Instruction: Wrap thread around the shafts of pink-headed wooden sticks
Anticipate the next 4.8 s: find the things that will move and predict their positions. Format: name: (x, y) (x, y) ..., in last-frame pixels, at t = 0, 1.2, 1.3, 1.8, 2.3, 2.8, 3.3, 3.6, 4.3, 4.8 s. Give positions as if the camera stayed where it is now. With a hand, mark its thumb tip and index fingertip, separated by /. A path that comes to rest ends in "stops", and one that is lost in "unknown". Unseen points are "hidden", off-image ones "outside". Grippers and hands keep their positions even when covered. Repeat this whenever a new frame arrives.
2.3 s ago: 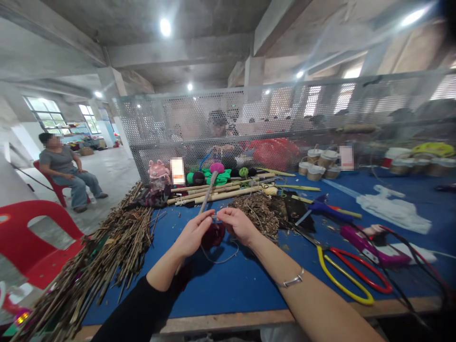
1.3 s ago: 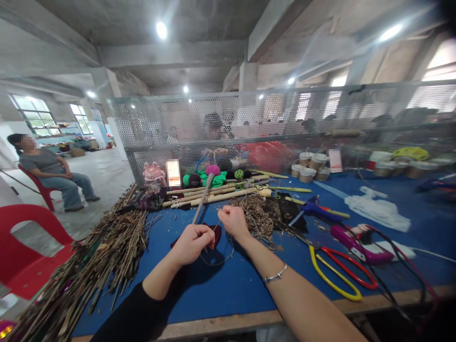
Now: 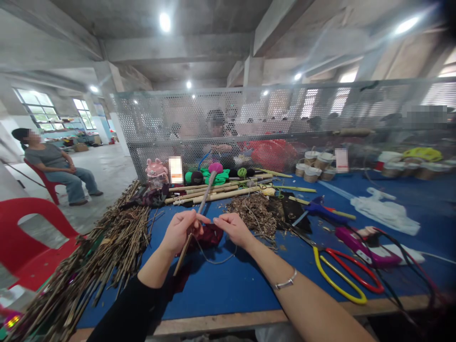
pink-headed wooden stick: (201, 209) (201, 209) (200, 210) (200, 215) (210, 211) (211, 212) (212, 208) stops
gray thread: (219, 262) (232, 263) (232, 263) (230, 265) (233, 264) (233, 261) (234, 260) (234, 261) (236, 258) (237, 258)
left hand: (196, 210)/(201, 225) (194, 208)/(195, 207) (189, 206)/(188, 204) (198, 238)/(200, 232) (208, 225)/(208, 224) (211, 227)/(212, 223) (213, 225)/(215, 220) (212, 223)/(216, 220) (208, 224)/(210, 224) (208, 224)/(210, 227)
right hand: (213, 220)/(225, 232) (216, 224)/(214, 204) (217, 222)/(214, 210) (202, 233)/(204, 225) (204, 227)/(206, 230) (215, 224)/(214, 230) (215, 223)/(212, 219) (213, 217)/(212, 221) (217, 212)/(219, 219) (217, 214)/(219, 221)

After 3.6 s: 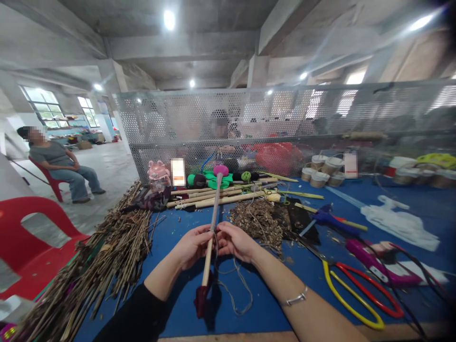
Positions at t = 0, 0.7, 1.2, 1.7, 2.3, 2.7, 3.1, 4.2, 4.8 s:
pink-headed wooden stick: (214, 218) (214, 216) (214, 213) (212, 214) (226, 195) (231, 206) (219, 200) (225, 205) (223, 217)
left hand: (216, 234)/(219, 229) (211, 232)/(214, 233) (211, 232)/(213, 235) (210, 230)/(210, 235) (217, 229)/(223, 237) (220, 231)/(225, 240) (221, 232)/(224, 241) (223, 234)/(228, 248) (224, 236)/(229, 245)
right hand: (216, 226)/(215, 229) (221, 222)/(223, 229) (221, 223)/(223, 230) (219, 227)/(224, 233) (221, 230)/(214, 223) (220, 230)/(216, 230) (221, 228)/(213, 223) (219, 230)/(219, 231) (220, 226)/(217, 232)

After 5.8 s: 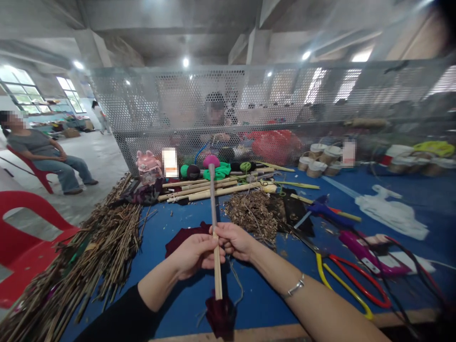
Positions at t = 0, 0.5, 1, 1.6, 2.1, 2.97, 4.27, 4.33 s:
pink-headed wooden stick: (214, 216) (211, 217) (209, 216) (210, 215) (220, 209) (243, 194) (218, 206) (216, 209)
gray thread: (237, 276) (236, 278) (234, 281) (235, 276) (238, 283) hidden (244, 269) (245, 272)
bright green cloth: (217, 171) (217, 171) (217, 171) (217, 171) (217, 171) (230, 162) (210, 170) (210, 170)
left hand: (220, 239)/(221, 247) (219, 245)/(221, 249) (220, 246)/(219, 252) (219, 247)/(215, 251) (220, 246)/(221, 251) (229, 173)/(227, 164) (217, 211)/(211, 228) (221, 224)/(213, 240)
right hand: (213, 229)/(211, 233) (211, 230)/(212, 236) (208, 230)/(209, 234) (210, 230)/(214, 235) (212, 227)/(216, 235) (244, 210)/(240, 219) (212, 225)/(216, 233) (210, 226)/(215, 234)

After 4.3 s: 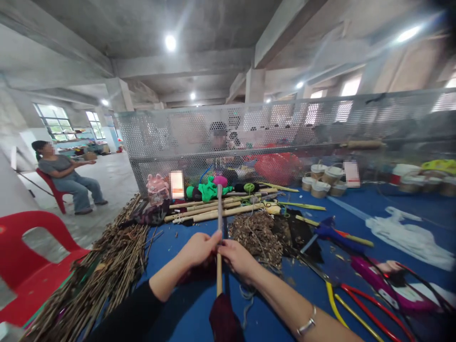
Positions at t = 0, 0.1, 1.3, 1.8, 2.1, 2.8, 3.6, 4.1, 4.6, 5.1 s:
pink-headed wooden stick: (220, 227) (218, 230) (214, 237) (213, 235) (212, 238) (215, 232) (219, 235) (215, 236) (214, 233) (216, 237)
gray thread: (247, 295) (248, 298) (242, 298) (242, 299) (242, 299) (243, 302) (243, 306) (243, 301) (245, 305) (243, 306)
left hand: (220, 232)/(215, 250) (223, 246)/(216, 264) (227, 269)/(222, 278) (227, 273)/(222, 280) (222, 269)/(223, 274) (226, 272)/(217, 275) (228, 276)/(219, 277) (224, 270)/(218, 276) (223, 271)/(223, 280) (222, 272)/(225, 277)

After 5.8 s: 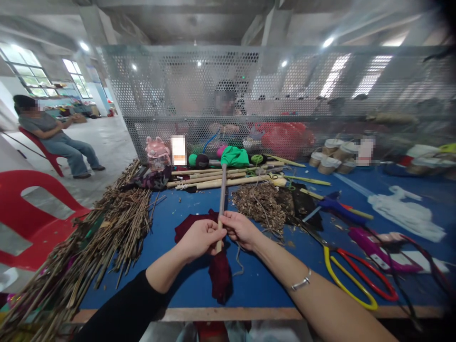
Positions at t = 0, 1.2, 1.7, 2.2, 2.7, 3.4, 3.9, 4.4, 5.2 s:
pink-headed wooden stick: (222, 200) (216, 204) (214, 210) (214, 211) (211, 217) (207, 213) (209, 213) (212, 211) (212, 207)
gray thread: (239, 258) (247, 245) stops
scissors with yellow and red handles: (346, 266) (336, 258) (349, 288) (323, 303) (284, 326) (227, 302) (229, 296) (256, 302) (272, 318)
left hand: (229, 231)/(224, 239) (213, 229)/(212, 234) (209, 289)/(194, 252) (203, 275)/(205, 247) (193, 276)/(198, 273) (191, 272)/(198, 273) (198, 271)/(207, 273) (179, 265)/(176, 255) (188, 290)/(194, 280)
right hand: (219, 217)/(223, 222) (335, 257)/(332, 245) (357, 300)/(349, 269) unknown

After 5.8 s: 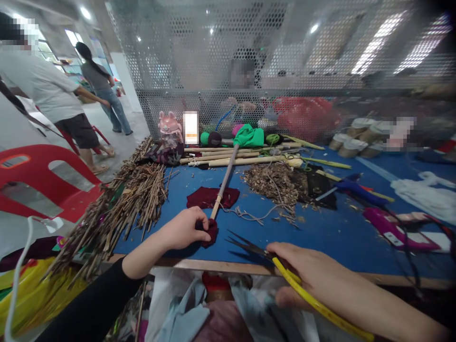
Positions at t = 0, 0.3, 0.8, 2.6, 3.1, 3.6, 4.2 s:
pink-headed wooden stick: (227, 178) (227, 177) (227, 179) (239, 178) stops
scissors with yellow and red handles: (282, 266) (281, 266) (280, 264) (294, 270) (290, 268) (287, 265) (276, 258)
left hand: (211, 237)/(208, 229) (211, 238)/(210, 219) (212, 241)/(214, 232) (238, 245)/(239, 239) (234, 238)/(233, 235) (240, 235)/(238, 231) (240, 234)/(237, 230)
right hand: (276, 298)/(264, 250) (275, 298)/(263, 249) (274, 294)/(263, 250) (303, 300)/(283, 259) (291, 306)/(275, 255) (288, 301)/(278, 256) (274, 296)/(270, 254)

